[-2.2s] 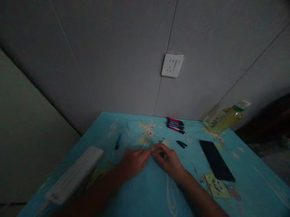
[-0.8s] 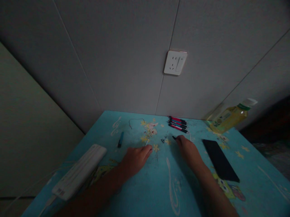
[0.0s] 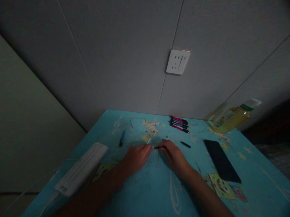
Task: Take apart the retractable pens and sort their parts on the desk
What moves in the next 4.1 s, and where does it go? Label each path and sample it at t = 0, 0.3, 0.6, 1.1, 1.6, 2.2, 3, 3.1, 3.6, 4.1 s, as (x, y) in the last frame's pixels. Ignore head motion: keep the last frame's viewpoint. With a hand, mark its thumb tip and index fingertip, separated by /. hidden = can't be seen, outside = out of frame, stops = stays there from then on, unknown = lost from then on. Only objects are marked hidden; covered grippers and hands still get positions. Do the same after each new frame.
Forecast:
left hand: (151, 150)/(150, 152) (154, 154)/(153, 150) (155, 157)/(152, 151) (153, 154)/(153, 151) (154, 155)/(153, 152) (154, 156)/(153, 152) (154, 156)/(153, 152) (154, 156)/(153, 152) (151, 152)/(153, 149) (151, 150)/(153, 147)
right hand: (163, 149)/(158, 148) (161, 151)/(156, 149) (159, 153)/(157, 150) (159, 152)/(157, 150) (158, 154)/(156, 153) (158, 154)/(157, 154) (158, 154)/(155, 153) (159, 154)/(155, 153) (169, 142)/(166, 139) (167, 140)/(165, 139)

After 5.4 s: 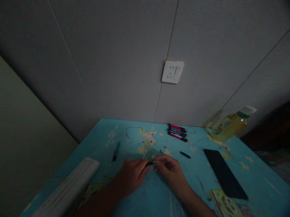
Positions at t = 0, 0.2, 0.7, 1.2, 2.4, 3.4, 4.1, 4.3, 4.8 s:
blue pen barrel: hidden hidden hidden hidden hidden (138, 156) (139, 154) (140, 154) (148, 155)
black pen grip section: (150, 163) (150, 163) (152, 168) (152, 166) (154, 167) (147, 166) (149, 163) (150, 165) (158, 156)
left hand: (148, 168)/(149, 167) (148, 167)/(150, 167) (148, 172)/(152, 171) (147, 170)/(151, 166) (147, 168)/(154, 164) (136, 149)/(130, 140) (135, 148)/(131, 141) (136, 149)/(133, 141) (137, 148)/(142, 153)
right hand: (156, 162)/(155, 161) (156, 164)/(155, 162) (157, 168)/(155, 167) (158, 168)/(157, 168) (158, 162)/(157, 181) (152, 168)/(148, 178) (152, 170)/(152, 180) (155, 166)/(151, 182) (164, 159)/(160, 160)

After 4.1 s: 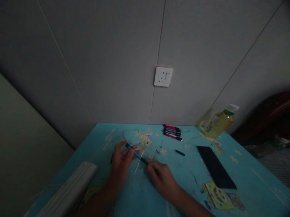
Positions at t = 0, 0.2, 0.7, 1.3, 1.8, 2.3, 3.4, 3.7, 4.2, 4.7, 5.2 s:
blue pen barrel: (135, 154) (136, 154) (144, 154) (146, 155) (161, 139) (171, 137) stops
black pen grip section: (145, 162) (145, 163) (153, 155) (154, 155) (171, 142) (178, 140) stops
thin white ink refill: (138, 164) (138, 164) (138, 164) (138, 164) (138, 164) (138, 164) (138, 164) (142, 164) (145, 167) (143, 175) (146, 168)
left hand: (132, 149)/(127, 142) (132, 150)/(129, 143) (134, 149)/(139, 153) (136, 154)/(139, 155) (138, 155)/(140, 150) (135, 154)/(137, 154) (121, 160)/(127, 146) (127, 158)/(136, 151) (136, 160)/(142, 157) (136, 158)/(140, 155) (136, 157)/(143, 153)
right hand: (148, 168)/(149, 178) (151, 165)/(148, 180) (159, 157)/(156, 159) (160, 153)/(161, 166) (173, 144)/(171, 143) (181, 142)/(181, 141) (141, 171)/(135, 166) (142, 170)/(140, 169) (147, 173)/(145, 171) (143, 177)/(144, 176) (149, 168)/(148, 168)

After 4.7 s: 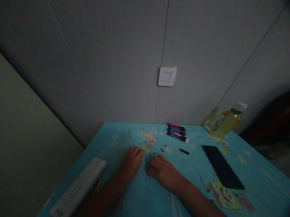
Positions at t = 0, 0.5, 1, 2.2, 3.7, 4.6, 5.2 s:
thin white ink refill: (149, 171) (152, 164) (153, 160) (152, 154) (153, 163) (151, 160) (151, 160)
left hand: (142, 156)/(146, 153) (142, 154)/(148, 151) (146, 164)/(153, 161) (146, 158)/(148, 157) (151, 165)/(150, 166) (149, 163)/(151, 164) (150, 162)/(147, 167)
right hand: (149, 174)/(150, 173) (154, 166)/(153, 166) (156, 162)/(154, 162) (160, 157)/(157, 153) (168, 150)/(166, 144) (169, 150)/(167, 148) (168, 150)/(167, 148)

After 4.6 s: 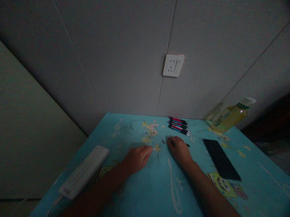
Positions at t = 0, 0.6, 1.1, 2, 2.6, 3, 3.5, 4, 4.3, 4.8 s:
black pen grip section: (188, 145) (188, 145) (188, 145) (188, 145) (188, 145) (188, 145) (188, 145) (185, 144) (174, 137) (158, 147)
small pen spring: (163, 142) (163, 142) (163, 142) (158, 146) (158, 146) (156, 148) hidden hidden hidden hidden
right hand: (169, 142)/(168, 140) (169, 142)/(167, 140) (165, 143)/(165, 144) (163, 147)/(160, 146) (163, 147)/(160, 146) (161, 149)/(158, 148) (163, 147)/(162, 143) (186, 145)/(189, 145) (175, 140)/(175, 139) (163, 149)/(159, 147)

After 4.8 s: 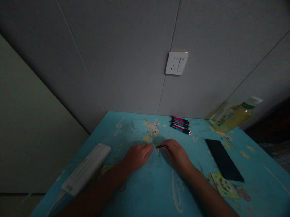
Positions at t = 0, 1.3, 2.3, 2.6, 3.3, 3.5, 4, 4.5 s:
right hand: (165, 148)/(161, 146) (162, 153)/(159, 150) (162, 151)/(160, 149) (160, 153)/(159, 147) (161, 152)/(159, 150) (161, 152)/(160, 153) (161, 152)/(158, 150) (163, 148)/(162, 149)

